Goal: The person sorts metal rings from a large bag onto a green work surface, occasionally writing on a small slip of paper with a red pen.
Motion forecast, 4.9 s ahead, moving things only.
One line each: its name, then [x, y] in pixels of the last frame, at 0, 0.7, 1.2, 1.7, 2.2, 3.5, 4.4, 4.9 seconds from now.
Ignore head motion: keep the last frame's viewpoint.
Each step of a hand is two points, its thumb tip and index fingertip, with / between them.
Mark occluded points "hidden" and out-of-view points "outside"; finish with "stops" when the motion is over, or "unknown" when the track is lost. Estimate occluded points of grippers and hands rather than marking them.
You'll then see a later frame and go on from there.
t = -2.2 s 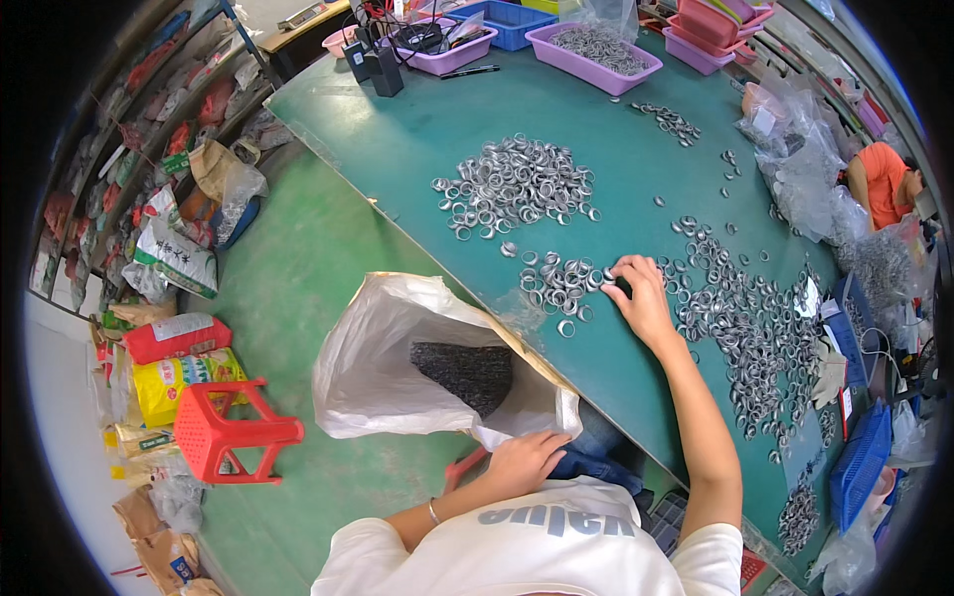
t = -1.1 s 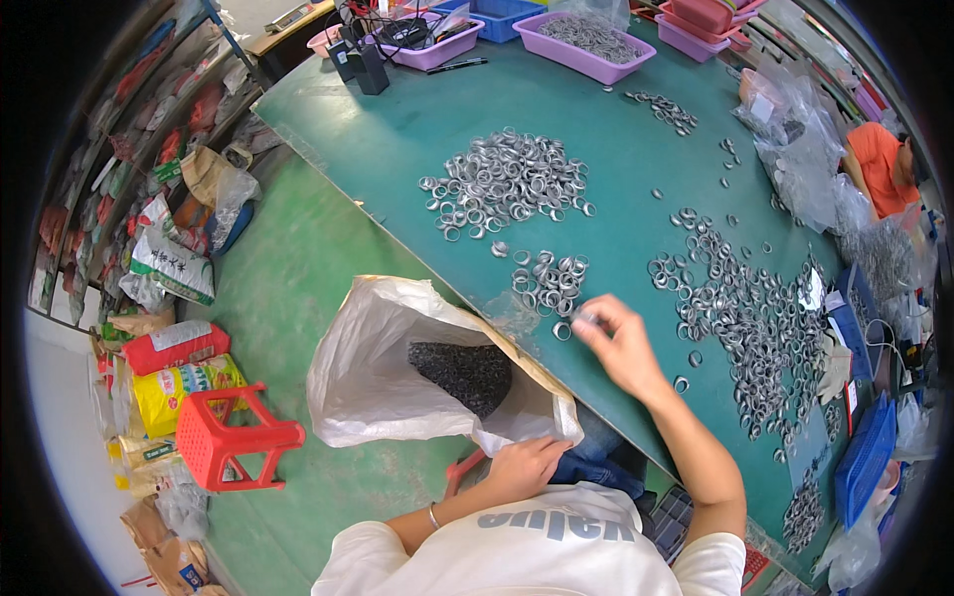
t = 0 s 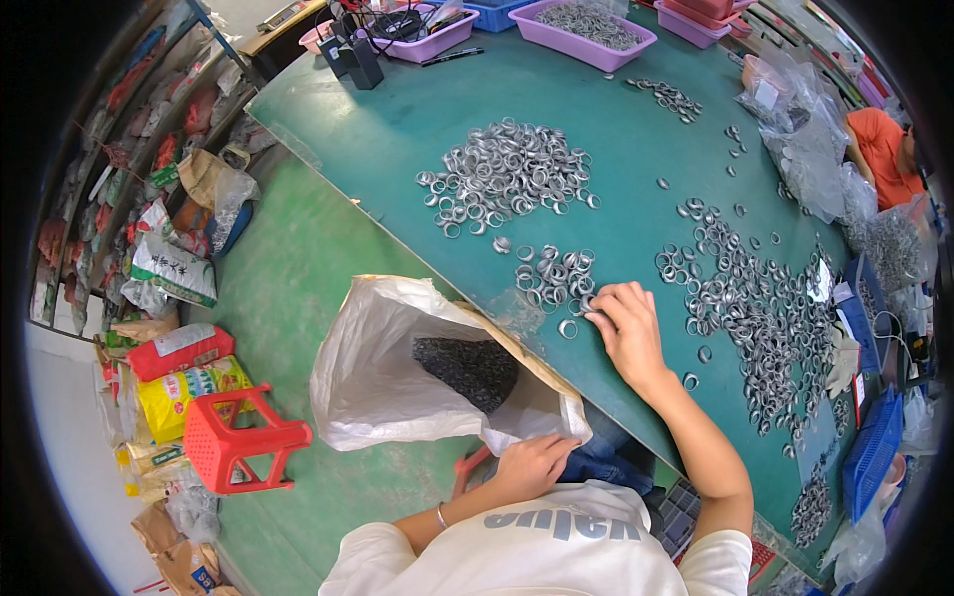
right hand: [592, 320]/[594, 309] [550, 356]/[564, 339] [578, 305]/[585, 296] [542, 358]/[549, 341] [572, 326]/[581, 314] [593, 359]/[589, 357] [579, 306]/[581, 290] [583, 292]/[586, 279]

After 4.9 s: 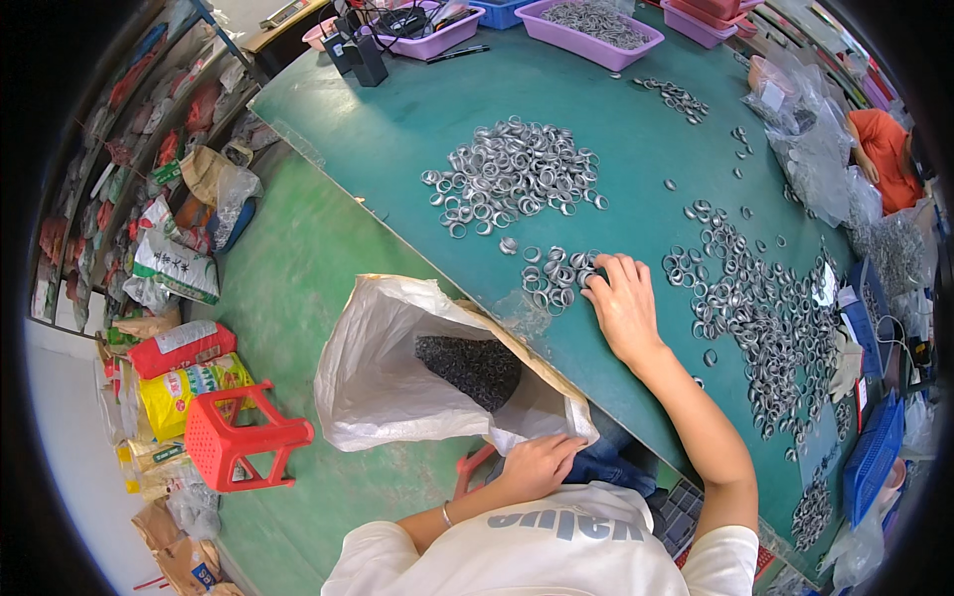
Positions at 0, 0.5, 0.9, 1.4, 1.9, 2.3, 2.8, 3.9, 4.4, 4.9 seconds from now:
right hand: [590, 294]/[593, 281] [559, 331]/[555, 312] [596, 286]/[588, 272] [554, 332]/[555, 304] [600, 295]/[602, 281] [576, 322]/[572, 309] [540, 362]/[539, 345] [551, 325]/[559, 296] [582, 279]/[583, 261] [548, 307]/[552, 293]

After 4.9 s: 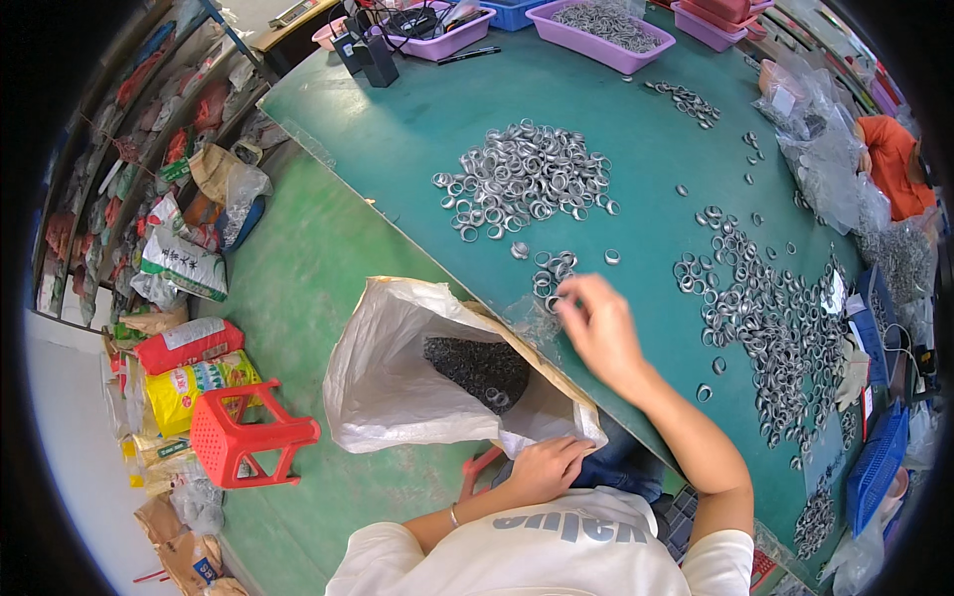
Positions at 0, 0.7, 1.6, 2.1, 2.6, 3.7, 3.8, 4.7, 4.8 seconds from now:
right hand: [559, 312]/[564, 298] [582, 274]/[580, 264] [579, 259]/[579, 252] [547, 326]/[543, 311] [575, 273]/[578, 263] [560, 317]/[566, 305] [564, 318]/[568, 305] [553, 298]/[562, 287] [546, 295]/[553, 282]

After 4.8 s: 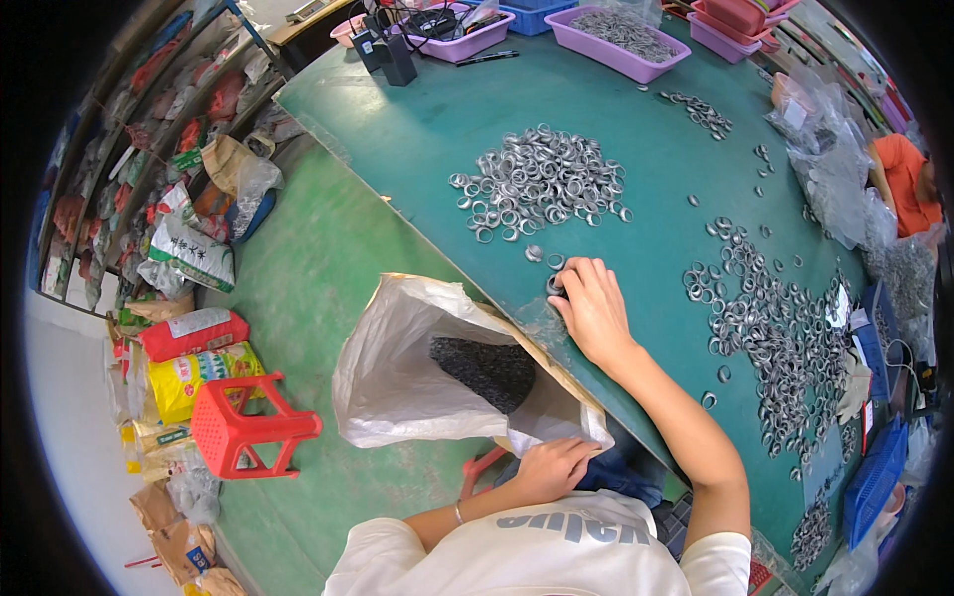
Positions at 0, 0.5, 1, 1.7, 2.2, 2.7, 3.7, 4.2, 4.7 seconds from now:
right hand: [556, 299]/[564, 287] [584, 303]/[590, 297] [579, 314]/[584, 304] [559, 288]/[568, 275] [528, 340]/[531, 329] [533, 268]/[538, 257] [563, 232]/[566, 208] [611, 296]/[603, 283] [615, 308]/[612, 296]

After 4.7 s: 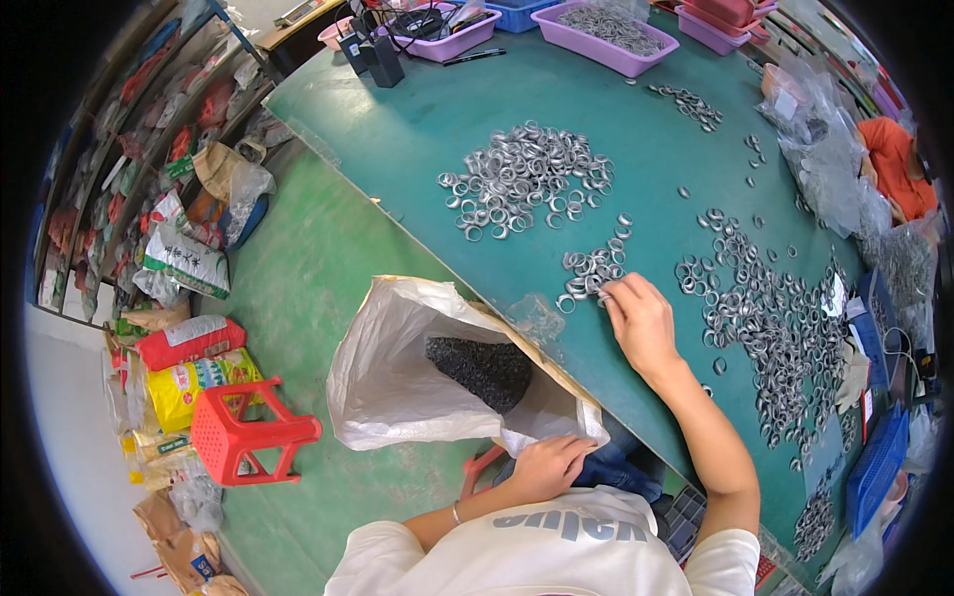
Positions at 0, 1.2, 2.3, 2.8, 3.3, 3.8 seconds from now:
right hand: [608, 302]/[604, 291] [607, 288]/[607, 286] [624, 295]/[627, 288] [604, 286]/[611, 276] [620, 308]/[625, 293] [620, 331]/[615, 323]

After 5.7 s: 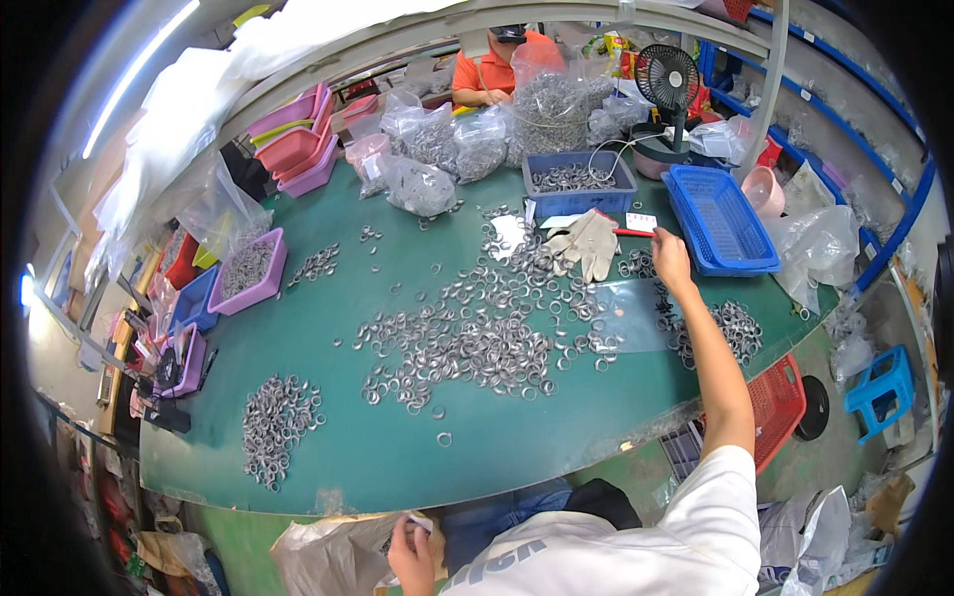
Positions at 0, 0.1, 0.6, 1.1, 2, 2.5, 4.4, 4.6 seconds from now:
red pen: [637, 232] [635, 236] [627, 210] [648, 213] [416, 454] [378, 430] [458, 471] [458, 473]
small white paper slip with red marks: [641, 222] [642, 226] [629, 227] [654, 224] [458, 460] [406, 460] [454, 466] [456, 465]
large white woven sack: [350, 556] [357, 560] [352, 577] stops
left hand: [417, 531]/[409, 520] [411, 532]/[392, 517] [407, 485]/[382, 473] [420, 479]/[396, 468] [415, 496]/[393, 490] [442, 504]/[427, 487] [477, 519]/[459, 493] [479, 519]/[460, 495]
right hand: [653, 243]/[655, 230] [651, 238]/[647, 227] [641, 217]/[636, 206] [653, 234]/[649, 215] [446, 469]/[436, 462] [395, 376]/[391, 412] [445, 478]/[455, 478] [445, 478]/[456, 479]

